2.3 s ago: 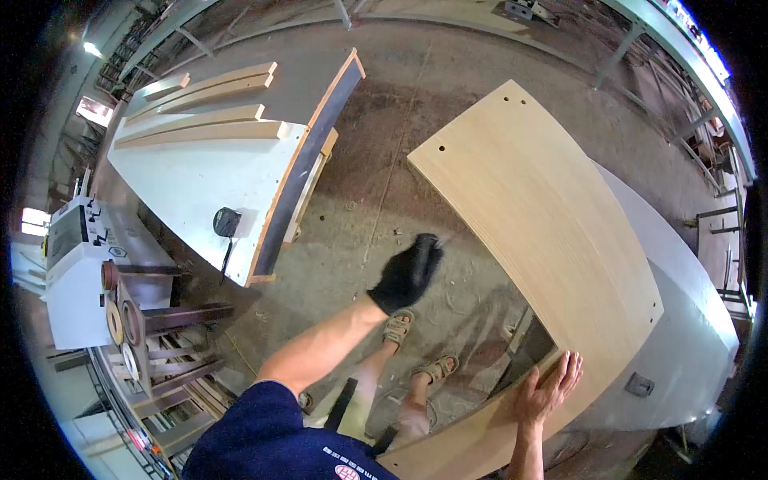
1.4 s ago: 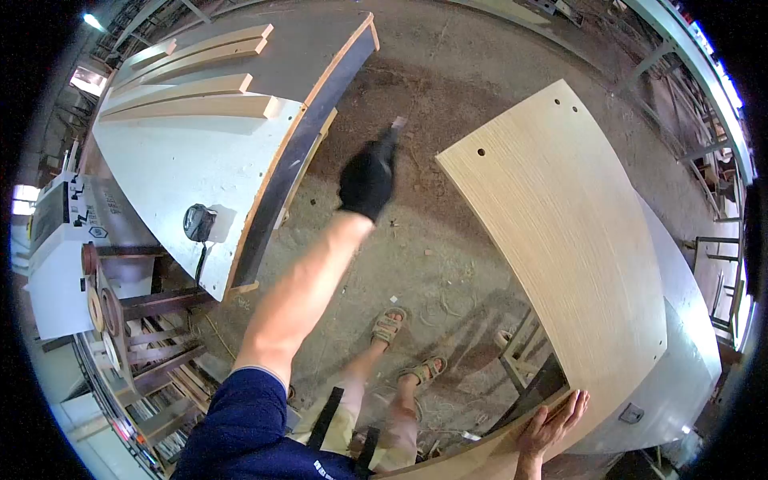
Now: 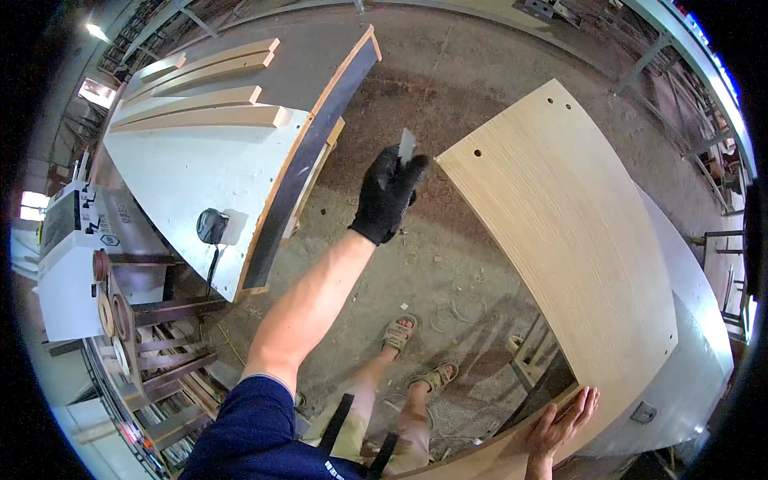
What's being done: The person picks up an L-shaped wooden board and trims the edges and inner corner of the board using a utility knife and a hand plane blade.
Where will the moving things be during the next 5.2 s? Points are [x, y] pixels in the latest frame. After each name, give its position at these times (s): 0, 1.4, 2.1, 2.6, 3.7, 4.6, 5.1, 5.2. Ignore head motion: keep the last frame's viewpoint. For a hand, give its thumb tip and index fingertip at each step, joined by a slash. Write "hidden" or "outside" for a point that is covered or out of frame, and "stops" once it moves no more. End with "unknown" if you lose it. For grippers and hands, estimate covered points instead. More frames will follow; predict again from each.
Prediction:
L-shaped wooden board: [588, 270] [592, 286] [609, 308] [613, 325] [577, 305] [569, 290] stops
black utility knife: [404, 154] [523, 348] [555, 347] [547, 355] [440, 415] [479, 314] [531, 363] [539, 368]
left hand: [420, 160]/[417, 158] [523, 340]/[552, 326] [545, 350]/[575, 334] [534, 377]/[556, 362] [441, 427]/[447, 416] [480, 321]/[484, 304] [528, 376]/[553, 360] [533, 378]/[558, 362]
right hand: [558, 405]/[588, 389] [554, 405]/[588, 391] [548, 408]/[584, 393] [554, 434]/[579, 421] [531, 446]/[572, 442] [618, 351]/[644, 334] stops

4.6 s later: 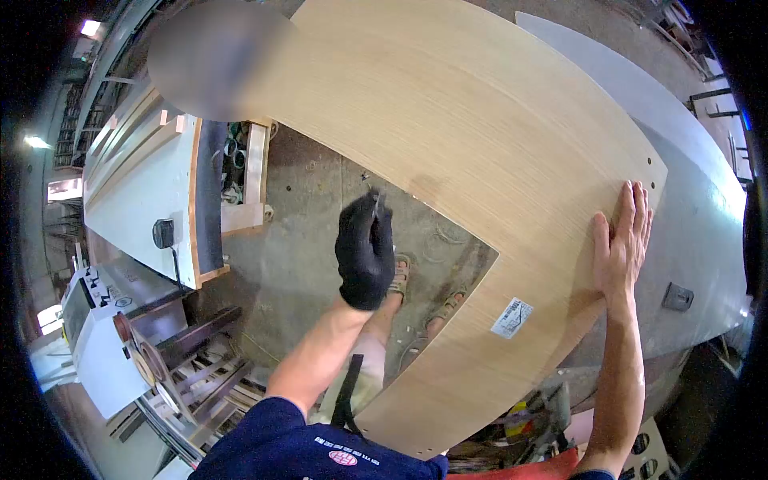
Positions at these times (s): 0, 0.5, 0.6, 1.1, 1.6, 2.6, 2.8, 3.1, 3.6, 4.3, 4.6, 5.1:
L-shaped wooden board: [504, 156] [501, 156] [502, 157] [506, 160] [507, 162] [499, 159] [499, 161] [503, 158] [500, 158] [510, 163] stops
black utility knife: [377, 211] [471, 254] [484, 257] [438, 222] [315, 157] [317, 150] [460, 247] [451, 233] [454, 234] [484, 256] [469, 244] [454, 226]
left hand: [381, 218]/[376, 199] [476, 272]/[497, 243] [483, 273]/[505, 243] [432, 235]/[444, 209] [352, 180]/[352, 153] [330, 159]/[322, 134] [439, 244]/[457, 210] [447, 251]/[465, 213] [426, 237]/[445, 199] [471, 267]/[500, 238] [451, 257]/[479, 222] [442, 241]/[465, 207]

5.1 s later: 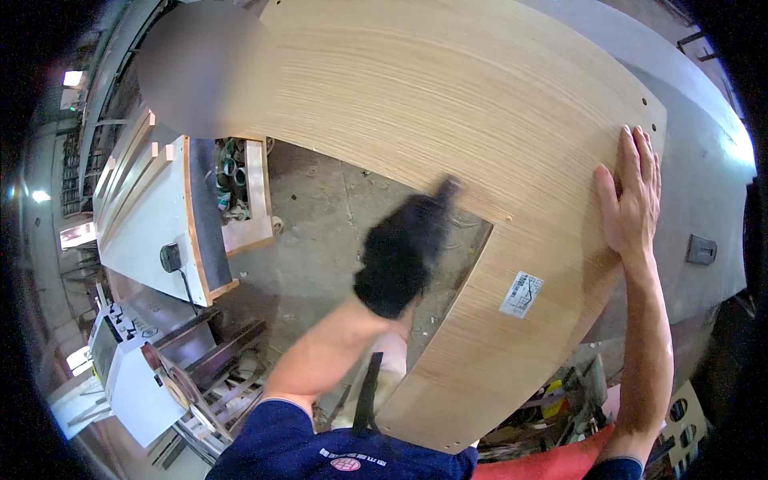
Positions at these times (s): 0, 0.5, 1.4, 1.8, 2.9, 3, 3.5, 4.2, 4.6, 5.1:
L-shaped wooden board: [498, 127] [486, 123] [510, 150] [509, 152] [506, 151] [506, 151] [521, 147] [534, 148] stops
black utility knife: [437, 202] [303, 151] [407, 222] [403, 228] [349, 336] [377, 330] [416, 356] [432, 353] [362, 347] [345, 381]
left hand: [427, 220]/[444, 179] [310, 167]/[313, 147] [458, 272]/[484, 265] [457, 267]/[477, 255] [382, 379]/[396, 372] [395, 356]/[401, 345] [440, 380]/[418, 368] [445, 371]/[432, 358] [388, 342]/[398, 336] [341, 385]/[349, 379]
right hand: [607, 168]/[630, 129] [610, 167]/[628, 126] [608, 168]/[631, 130] [608, 167]/[631, 130] [606, 165]/[630, 128] [607, 165]/[630, 131] [611, 255]/[638, 228] [474, 442]/[471, 423] [479, 450]/[478, 427] [479, 448]/[476, 425]

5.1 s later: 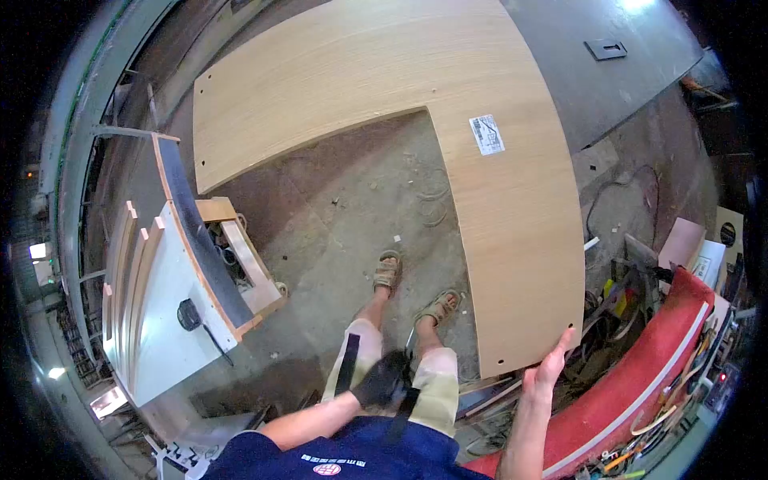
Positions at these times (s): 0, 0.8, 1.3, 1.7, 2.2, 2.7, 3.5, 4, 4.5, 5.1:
L-shaped wooden board: [426, 62] [430, 70] [428, 69] [431, 70] [453, 102] [464, 146] [479, 182] [477, 160] [458, 118] [454, 103]
black utility knife: [406, 358] [442, 299] [445, 301] [435, 198] [452, 334] [453, 381] [450, 389] [447, 257] [443, 288] [423, 377]
left hand: [404, 362]/[409, 355] [456, 299]/[476, 287] [450, 297]/[468, 286] [440, 212]/[454, 196] [455, 339]/[480, 325] [457, 385]/[481, 375] [464, 395]/[479, 389] [440, 274]/[463, 250] [442, 307]/[464, 284] [453, 390]/[477, 379]

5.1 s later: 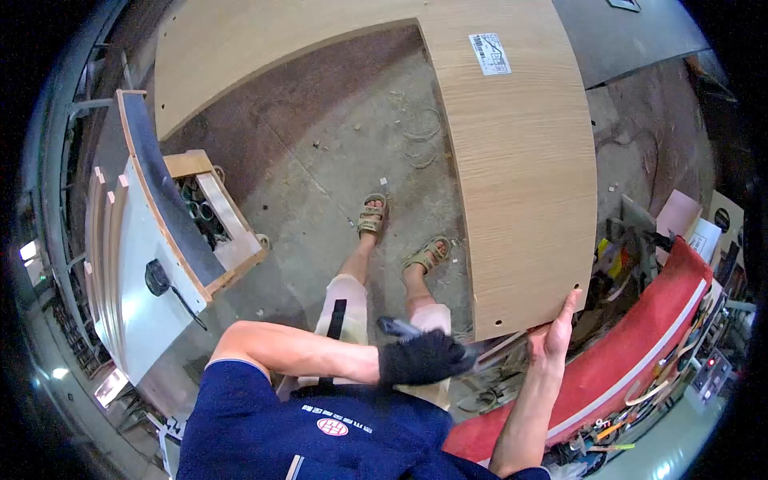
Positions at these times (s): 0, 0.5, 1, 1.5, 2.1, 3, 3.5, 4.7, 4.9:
L-shaped wooden board: [450, 24] [466, 50] [485, 94] [419, 17] [406, 32] outside outside outside outside
black utility knife: [414, 334] [421, 340] [409, 356] [267, 168] [552, 27] [609, 8] stops
left hand: [448, 349]/[475, 337] [454, 348]/[477, 337] [442, 378]/[463, 372] [275, 180]/[271, 161] outside [275, 10]/outside unknown

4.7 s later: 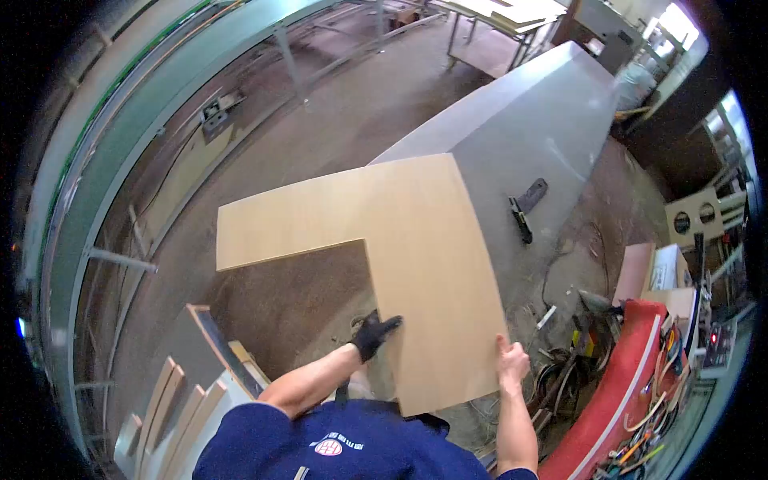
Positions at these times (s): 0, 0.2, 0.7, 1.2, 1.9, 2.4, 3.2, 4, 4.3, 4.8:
L-shaped wooden board: [396, 218] [405, 228] [405, 232] [415, 243] [402, 238] [402, 238] [412, 256] [415, 246] stops
flat dark hand plane blade: [532, 196] [532, 196] [532, 196] [532, 196] [551, 156] [313, 312] [263, 329] [280, 310] stops
left hand: [400, 318]/[399, 313] [439, 328]/[435, 328] [434, 329]/[424, 341] [363, 331]/[355, 329] [346, 358]/[328, 349] [314, 311]/[322, 305] [256, 322]/[264, 318] [270, 307]/[278, 303] [271, 301]/[280, 300] [279, 300]/[283, 300]
right hand: [500, 335]/[508, 354] [531, 324]/[537, 338] [539, 308]/[551, 313] [525, 257]/[535, 257] [544, 158]/[553, 165] [320, 308]/[320, 305] [305, 226]/[301, 213] [307, 218]/[307, 205] stops

